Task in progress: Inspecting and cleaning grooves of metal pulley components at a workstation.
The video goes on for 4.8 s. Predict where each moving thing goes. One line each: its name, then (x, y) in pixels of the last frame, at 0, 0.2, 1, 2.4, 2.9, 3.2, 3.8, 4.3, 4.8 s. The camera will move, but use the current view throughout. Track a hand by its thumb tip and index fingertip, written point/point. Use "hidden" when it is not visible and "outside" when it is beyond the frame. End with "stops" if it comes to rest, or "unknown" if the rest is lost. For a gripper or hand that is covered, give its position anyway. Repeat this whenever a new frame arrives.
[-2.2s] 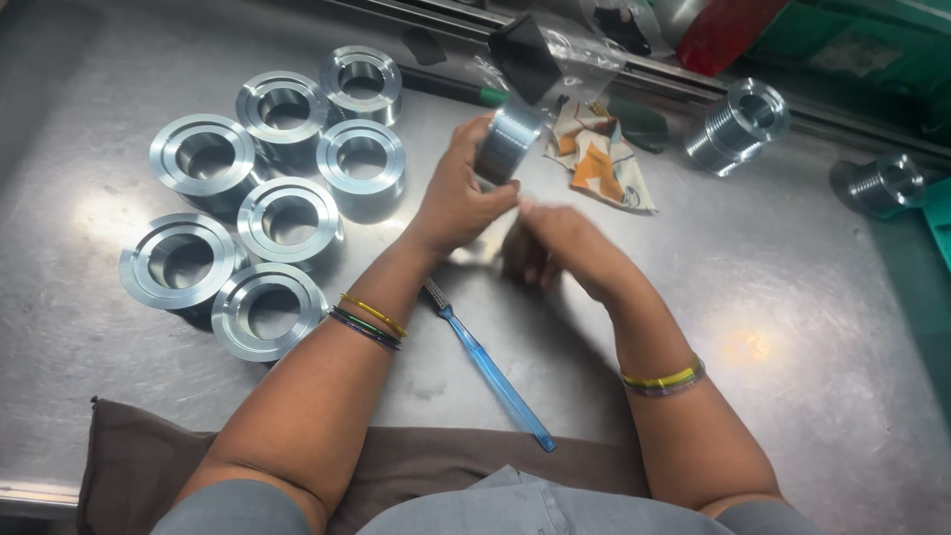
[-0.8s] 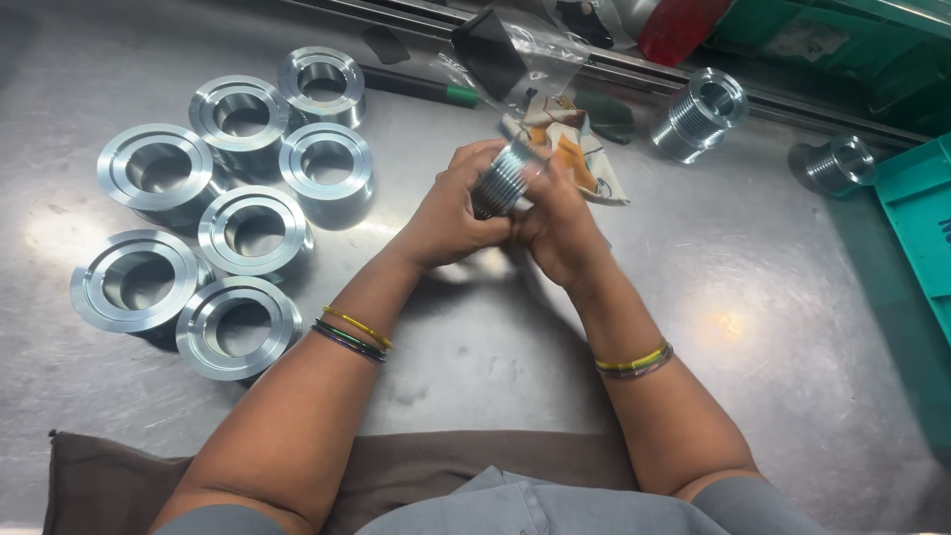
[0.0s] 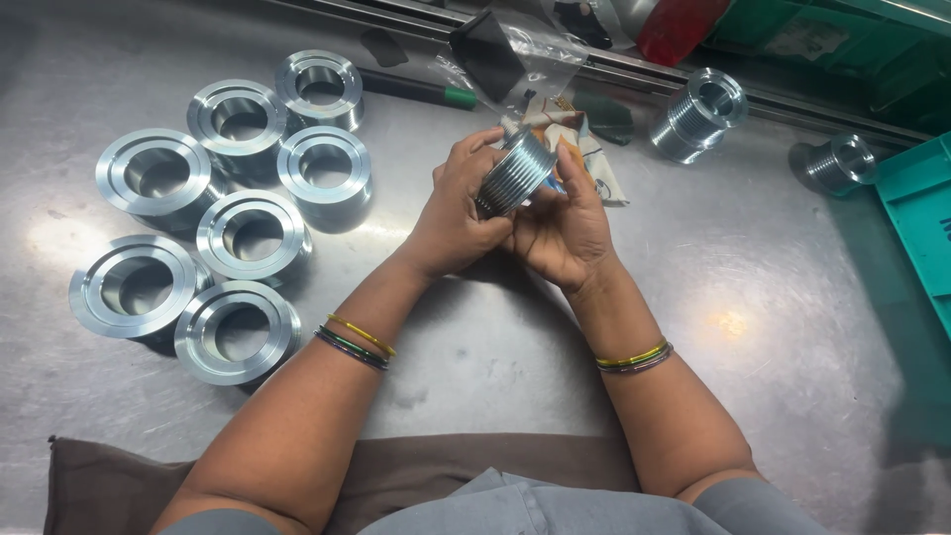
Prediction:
grooved steel pulley: (516, 174) (500, 169) (515, 179) (745, 221) (761, 228) stops
grooved steel pulley: (325, 174) (325, 174) (325, 174) (355, 146) (520, 173) (529, 170) (511, 172) (515, 175) (512, 166)
left hand: (510, 222)/(515, 164) (509, 208)/(506, 168) (472, 149)/(501, 164) (410, 172)/(398, 178) (524, 212)/(517, 155) (521, 218)/(530, 175) (513, 213)/(515, 176) (516, 216)/(514, 161) (514, 199)/(518, 161)
right hand: (554, 150)/(515, 139) (534, 164)/(525, 133) (505, 194)/(525, 142) (733, 207)/(747, 193) (565, 146)/(502, 169) (556, 161)/(522, 144) (538, 170)/(520, 142) (551, 164)/(523, 146) (555, 154)/(529, 142)

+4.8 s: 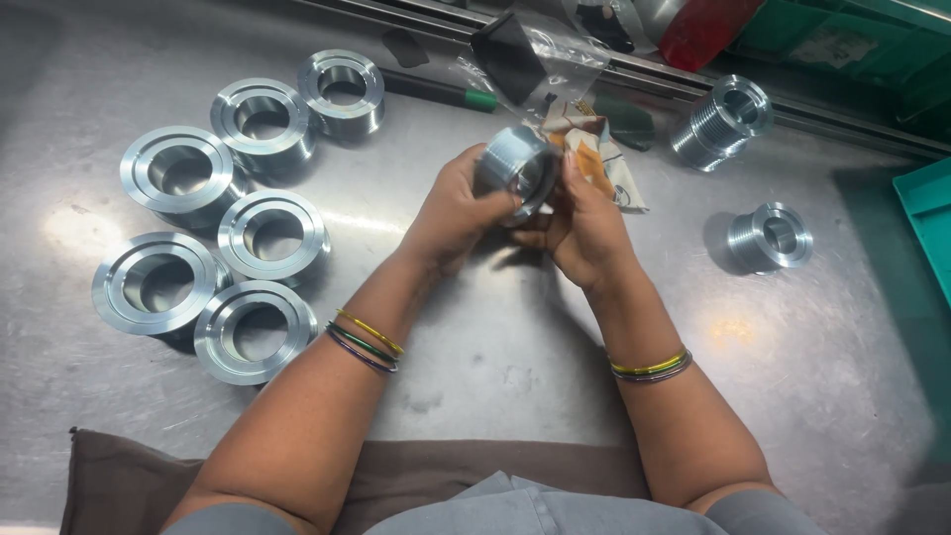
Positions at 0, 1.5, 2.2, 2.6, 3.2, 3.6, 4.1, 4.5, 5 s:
grooved steel pulley: (519, 172) (651, 217) (796, 236) (796, 236) (796, 236) (796, 236) (796, 236) hidden hidden
grooved steel pulley: (342, 92) (342, 92) (455, 138) (482, 166) (486, 172) (487, 170) (469, 154) (498, 180) (456, 177)
left hand: (522, 205)/(527, 167) (491, 149)/(441, 95) (491, 140)/(485, 126) (502, 209)/(505, 158) (501, 213)/(498, 162) (502, 215)/(503, 159) (436, 136)/(467, 133) (471, 140)/(500, 151) (401, 122)/(491, 130)
right hand: (563, 160)/(538, 148) (637, 241)/(656, 224) (541, 142)/(514, 157) (500, 183)/(511, 125) (528, 161)/(507, 152) (513, 177)/(522, 126) (542, 158)/(514, 156) (504, 171)/(523, 133) (505, 187)/(499, 136)

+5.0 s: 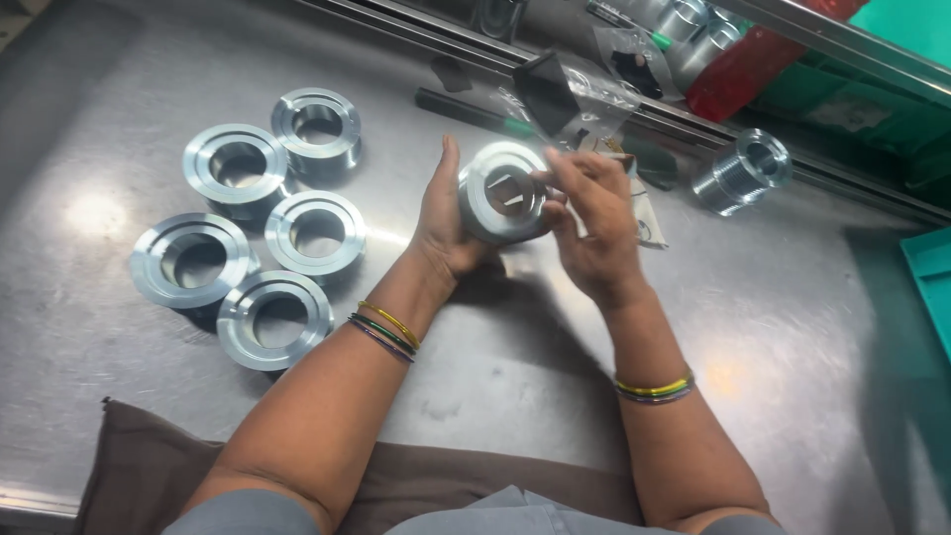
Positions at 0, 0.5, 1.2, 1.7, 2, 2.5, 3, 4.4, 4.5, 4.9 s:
grooved steel pulley: (504, 192) (589, 227) (796, 268) stops
grooved steel pulley: (316, 132) (316, 132) (511, 157) (557, 204) (562, 210) (568, 210) (567, 209) (530, 193) (521, 194) (527, 213)
left hand: (437, 136)/(520, 152) (526, 157)/(531, 181) (516, 160)/(503, 173) (547, 244)/(547, 210) (535, 251)/(550, 209) (543, 249)/(549, 213) (538, 251)/(551, 199) (453, 151)/(506, 182) (451, 148)/(495, 184) (497, 158)/(512, 172)
right hand: (535, 206)/(536, 159) (537, 281)/(557, 254) (631, 188)/(623, 182) (579, 195)/(529, 198) (585, 194)/(528, 200) (555, 223)/(564, 178) (599, 192)/(544, 194) (560, 220)/(545, 198) (551, 226)/(546, 193) (574, 205)/(552, 189)

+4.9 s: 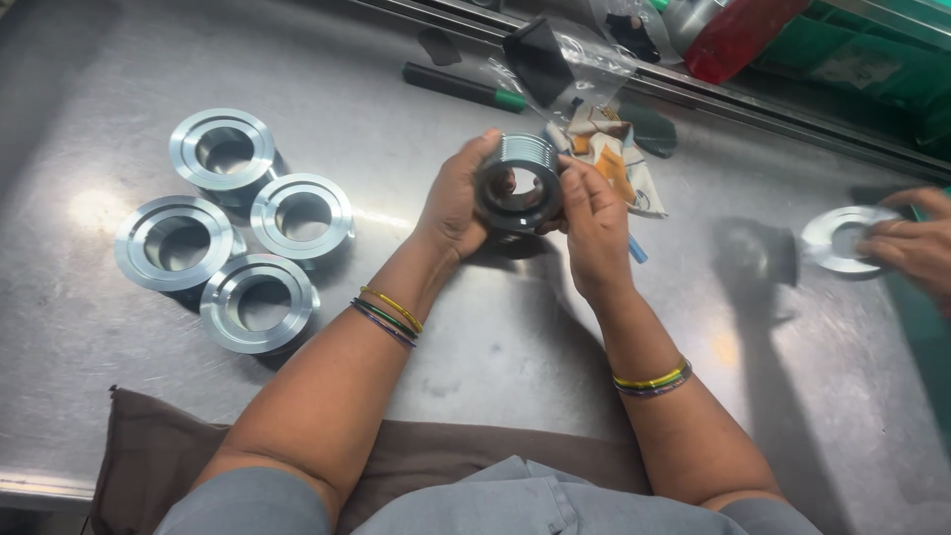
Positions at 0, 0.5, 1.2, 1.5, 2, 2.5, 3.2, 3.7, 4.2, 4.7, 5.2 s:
grooved steel pulley: (519, 184) (519, 186) (510, 210) (530, 224) (739, 266) (818, 265) stops
grooved steel pulley: (302, 220) (302, 220) (302, 220) (302, 220) (302, 220) (348, 218) (509, 223) (487, 234) (501, 233) stops
left hand: (491, 132)/(507, 146) (481, 131)/(516, 156) (499, 132)/(521, 131) (539, 164)/(531, 146) (538, 191)/(524, 172) (376, 226)/(355, 220) (479, 242)/(483, 208) (480, 254)/(477, 210) (485, 256)/(486, 214) stops
right hand: (571, 177)/(549, 161) (533, 223)/(565, 143) (486, 283)/(491, 201) (520, 275)/(523, 252) (734, 283)/(745, 275) (553, 157)/(544, 141) (527, 185)/(464, 213) (489, 228)/(489, 172) (525, 207)/(487, 201) (509, 200)/(484, 189) (521, 184)/(480, 195)

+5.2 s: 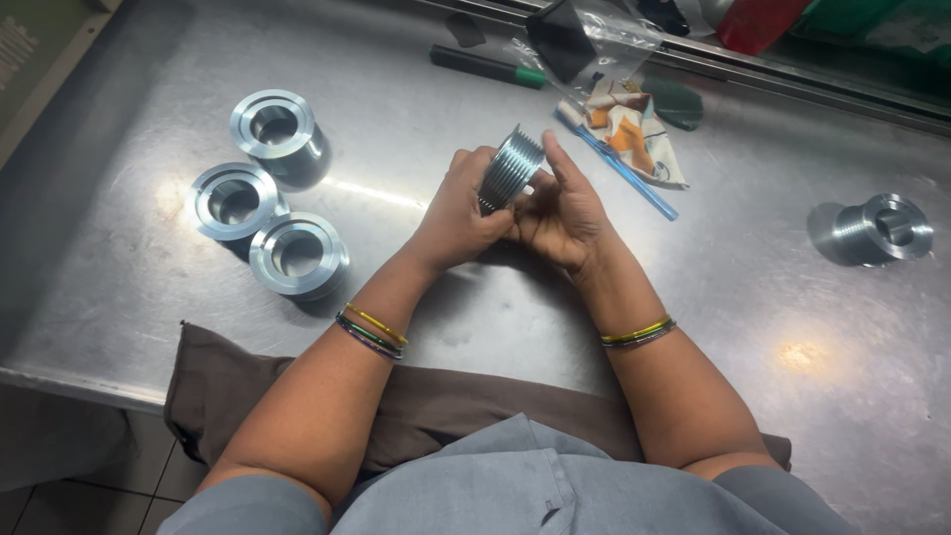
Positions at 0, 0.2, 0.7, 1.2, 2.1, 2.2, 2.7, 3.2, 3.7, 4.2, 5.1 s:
grooved steel pulley: (510, 169) (504, 168) (481, 155) (469, 154) (523, 192) (583, 224) (873, 303) stops
grooved steel pulley: (278, 132) (278, 132) (278, 132) (278, 132) (278, 132) (278, 132) (363, 149) (465, 169) (522, 165) (520, 170) (523, 176)
left hand: (508, 209)/(510, 162) (505, 205)/(506, 171) (420, 131)/(464, 140) (439, 136)/(454, 150) (463, 123)/(542, 171) (512, 150)/(540, 172) (406, 165)/(364, 137) (469, 144)/(471, 150) (516, 214)/(518, 163) (522, 213)/(524, 172) (521, 219)/(522, 174)
right hand: (546, 137)/(505, 151) (527, 149)/(519, 126) (526, 155)/(504, 157) (496, 191)/(497, 140) (512, 253)/(512, 211) (554, 273)/(567, 250) (851, 283)/(875, 267) (522, 191)/(522, 174) (565, 146)/(506, 186) (555, 150)/(511, 170) (563, 151)/(514, 171)

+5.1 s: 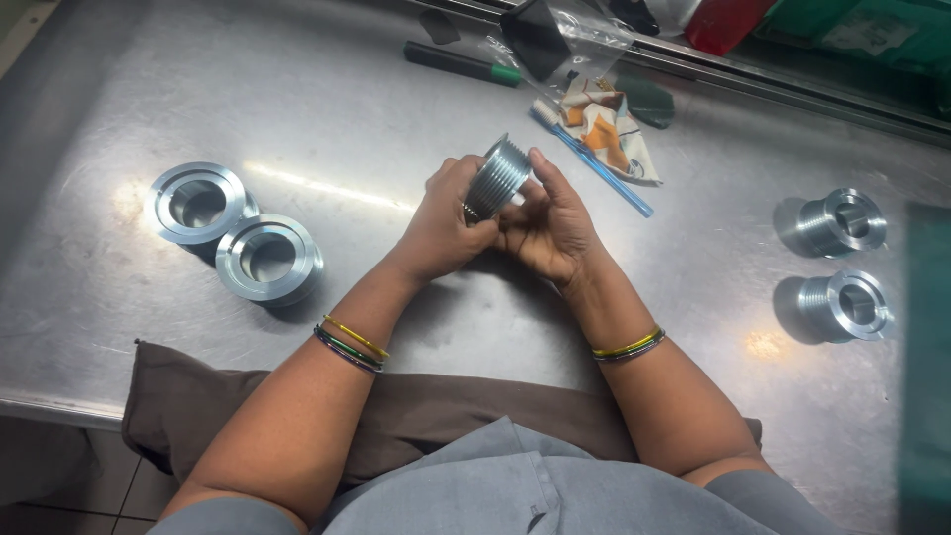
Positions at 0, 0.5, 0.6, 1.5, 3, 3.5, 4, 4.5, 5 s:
grooved steel pulley: (496, 178) (478, 162) (473, 167) (502, 204) (468, 178) (531, 190) (784, 210) (782, 175) (782, 175)
grooved steel pulley: (199, 207) (199, 207) (199, 207) (199, 207) (199, 207) (199, 207) (329, 152) (435, 149) (504, 163)
left hand: (496, 221)/(496, 174) (464, 165)/(467, 155) (434, 142)/(458, 150) (480, 161)/(496, 188) (384, 119)/(483, 129) (488, 136)/(551, 195) (387, 157)/(338, 179) (448, 166)/(437, 157) (507, 201)/(501, 169)
right hand: (537, 150)/(488, 170) (536, 163)/(501, 172) (521, 173)/(496, 178) (528, 168)/(509, 177) (470, 240)/(456, 213) (548, 214)/(543, 198) (758, 228)/(780, 220) (534, 174)/(528, 158) (542, 149)/(479, 184)

